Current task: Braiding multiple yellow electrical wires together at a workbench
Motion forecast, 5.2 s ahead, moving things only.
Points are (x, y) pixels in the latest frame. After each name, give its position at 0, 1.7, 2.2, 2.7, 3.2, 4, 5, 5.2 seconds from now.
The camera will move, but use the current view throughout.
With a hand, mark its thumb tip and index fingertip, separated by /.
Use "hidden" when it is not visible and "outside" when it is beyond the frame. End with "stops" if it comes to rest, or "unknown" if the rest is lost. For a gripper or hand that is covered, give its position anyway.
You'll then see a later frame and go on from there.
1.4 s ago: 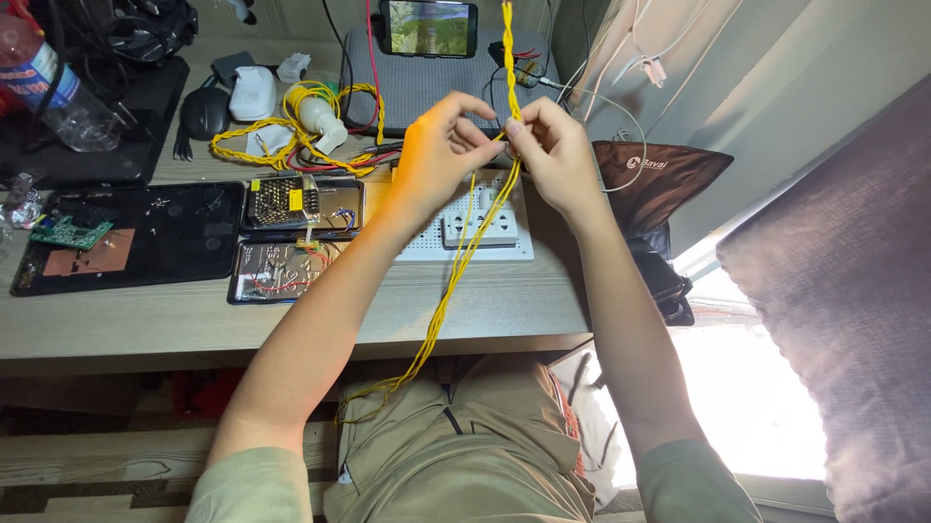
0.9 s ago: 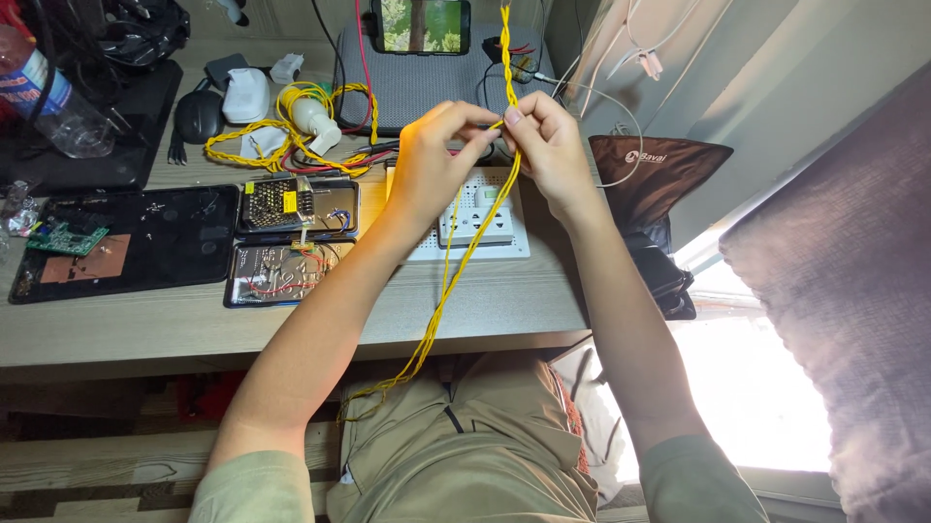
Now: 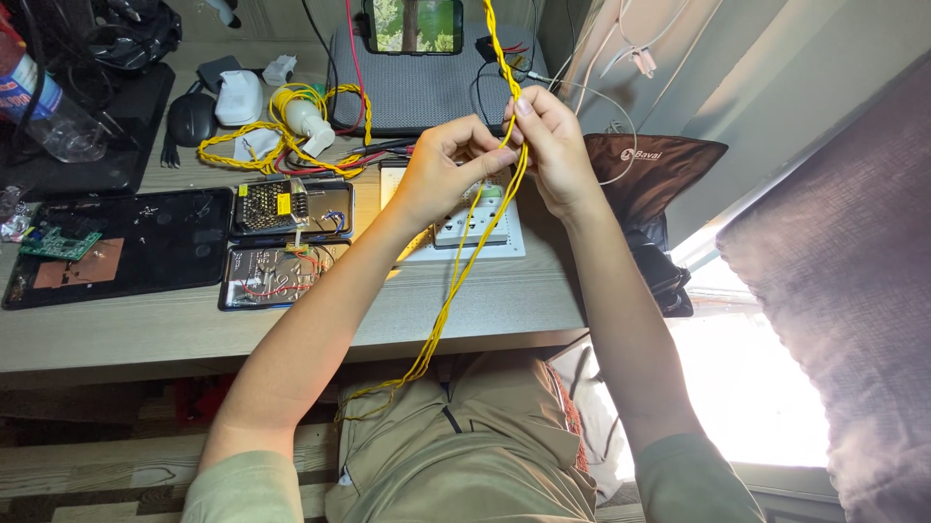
bundle of partly braided yellow wires: (493, 218) (480, 230) (476, 222) (464, 225) (449, 218) (459, 221) (483, 226) (481, 225)
right hand: (516, 100)/(511, 120) (504, 136)/(488, 147) (495, 139)/(479, 145) (488, 127)/(475, 131) (475, 139)/(468, 135) (482, 132)/(479, 140) (480, 123)/(480, 131) (479, 126)/(479, 130)

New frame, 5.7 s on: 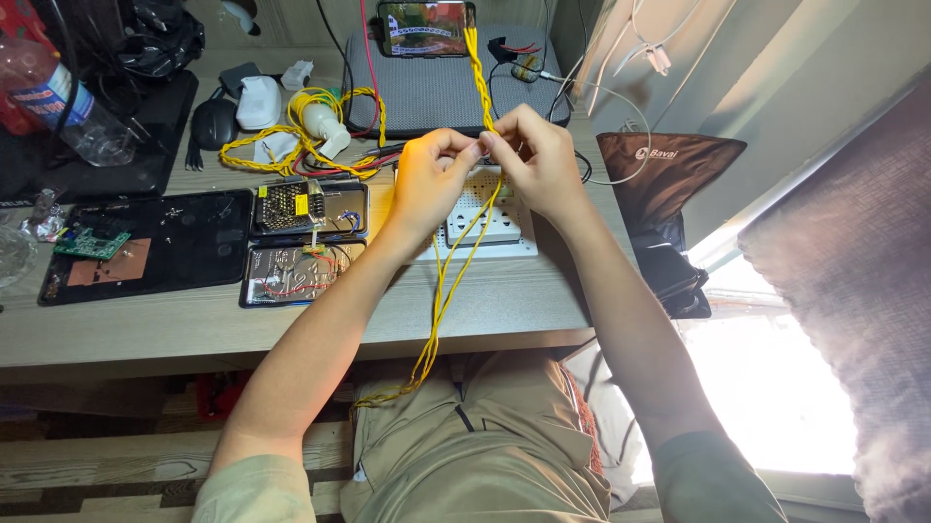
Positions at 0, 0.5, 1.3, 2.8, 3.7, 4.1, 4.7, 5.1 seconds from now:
left hand: (479, 143)/(482, 142) (482, 142)/(478, 154) (506, 162)/(498, 156) (488, 150)/(488, 145) (486, 145)/(486, 143) (480, 151)/(480, 155) (485, 150)/(490, 159) (489, 150)/(491, 156)
right hand: (489, 134)/(493, 138) (493, 127)/(498, 130) (512, 111)/(505, 128) (499, 122)/(492, 135) (493, 127)/(492, 132) (491, 133)/(495, 131) (492, 127)/(493, 140) (495, 124)/(494, 136)

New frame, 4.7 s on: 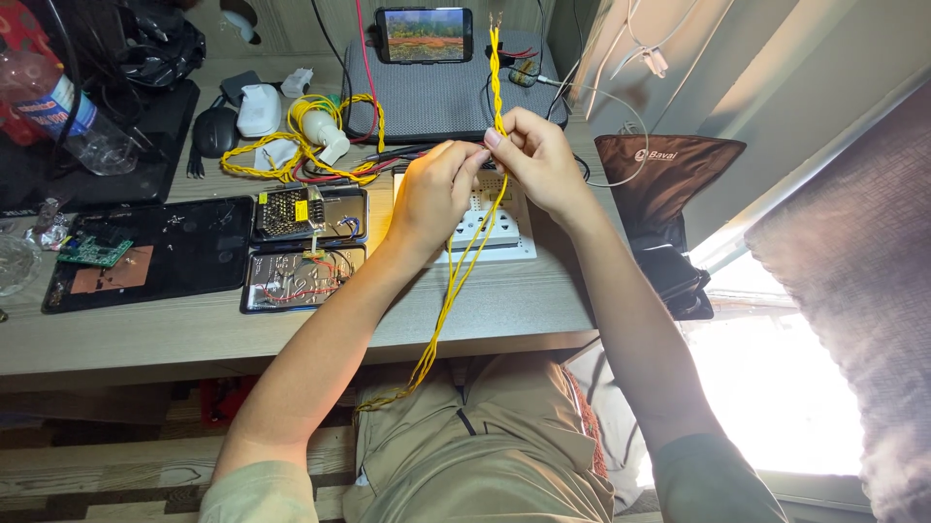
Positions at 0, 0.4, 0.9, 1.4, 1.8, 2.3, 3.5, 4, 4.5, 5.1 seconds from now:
bundle of partly braided yellow wires: (489, 216) (490, 214) (513, 208) (550, 205) (529, 209) (446, 414) (454, 407) (519, 400) (511, 263) (460, 225)
left hand: (480, 153)/(485, 162) (484, 153)/(487, 159) (495, 158)/(492, 194) (494, 346)/(491, 361) (335, 500)/outside (366, 446)/(367, 475) (303, 490)/(286, 504) unknown
right hand: (487, 130)/(488, 143) (489, 126)/(489, 139) (538, 92)/(542, 118) (641, 74)/(619, 96) (624, 74)/(596, 91) (477, 192)/(497, 204) (552, 385)/(562, 393) (687, 394)/(665, 379) (537, 131)/(519, 123) (495, 96)/(493, 90)

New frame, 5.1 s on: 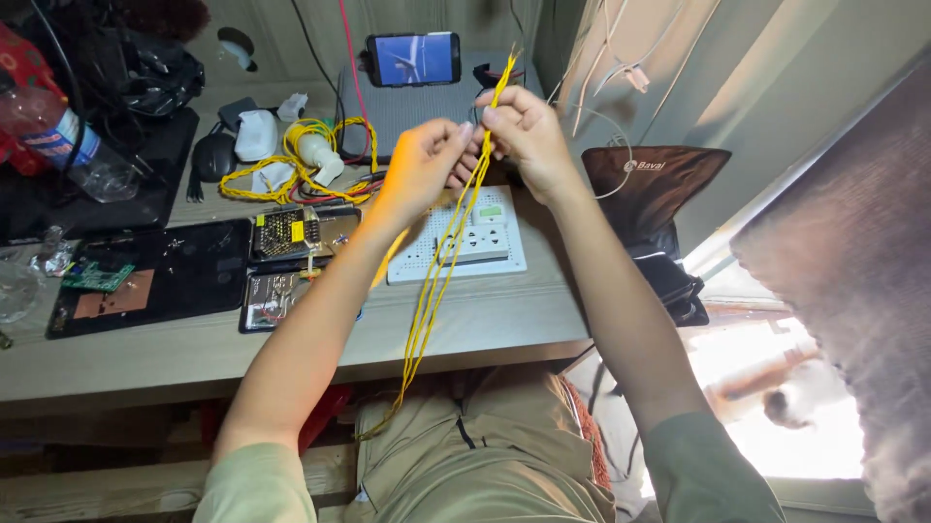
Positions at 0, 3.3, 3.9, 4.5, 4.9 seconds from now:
bundle of partly braided yellow wires: (454, 235) (454, 250) (455, 233) (432, 261) (441, 246)
left hand: (467, 133)/(474, 149) (468, 150)/(470, 153) (459, 136)/(467, 129) (447, 140)/(446, 130) (452, 139)/(448, 126)

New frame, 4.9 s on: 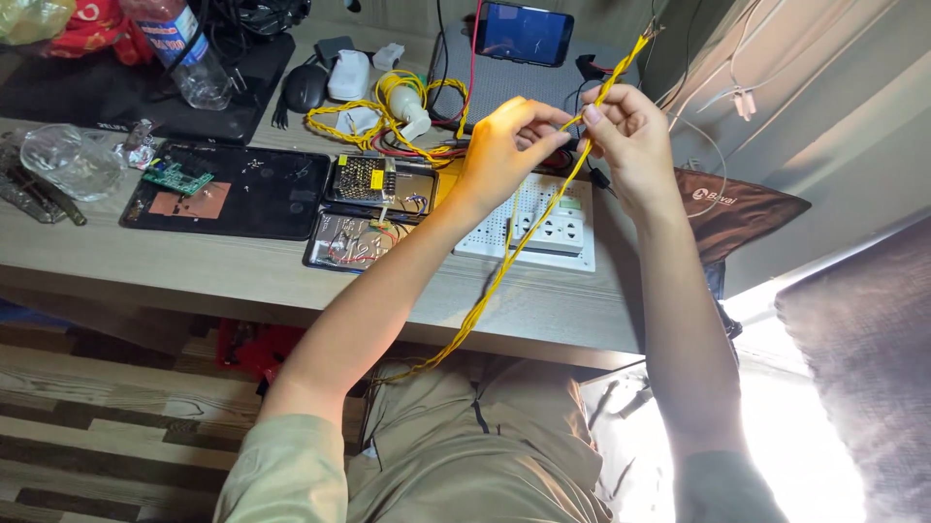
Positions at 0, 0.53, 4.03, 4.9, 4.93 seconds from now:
bundle of partly braided yellow wires: (527, 240) (538, 235) hidden (561, 220) (559, 221)
left hand: (569, 136)/(568, 123) (570, 141)/(567, 101) (346, 382)/(327, 415) (565, 117)/(566, 107) (565, 120)/(565, 110)

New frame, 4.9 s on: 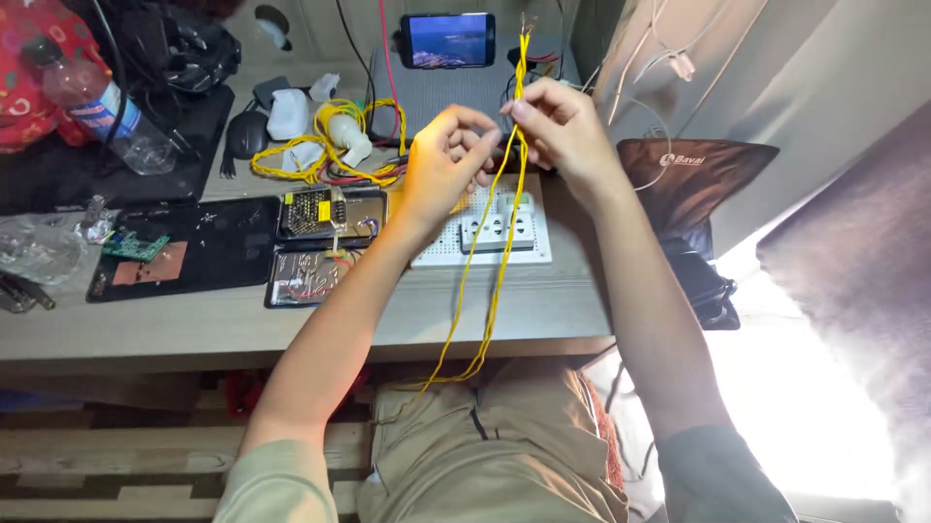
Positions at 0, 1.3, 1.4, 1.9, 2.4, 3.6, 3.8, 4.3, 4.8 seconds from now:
bundle of partly braided yellow wires: (511, 232) (472, 224) (478, 224) (486, 227) (486, 227) (507, 222) (522, 221) (546, 216) (547, 244)
left hand: (495, 135)/(493, 125) (488, 125)/(488, 127) (488, 125)/(494, 130) (485, 130)/(484, 149) (490, 123)/(489, 155) (495, 130)/(515, 144) (497, 134)/(504, 170) (439, 403)/(445, 444) (309, 472)/(288, 474)
right hand: (513, 103)/(513, 107) (504, 99)/(492, 101) (508, 95)/(494, 101) (488, 109)/(499, 130) (492, 110)/(498, 130) (523, 86)/(521, 123) (544, 67)/(538, 106) (628, 33)/(615, 69) (562, 62)/(554, 97)

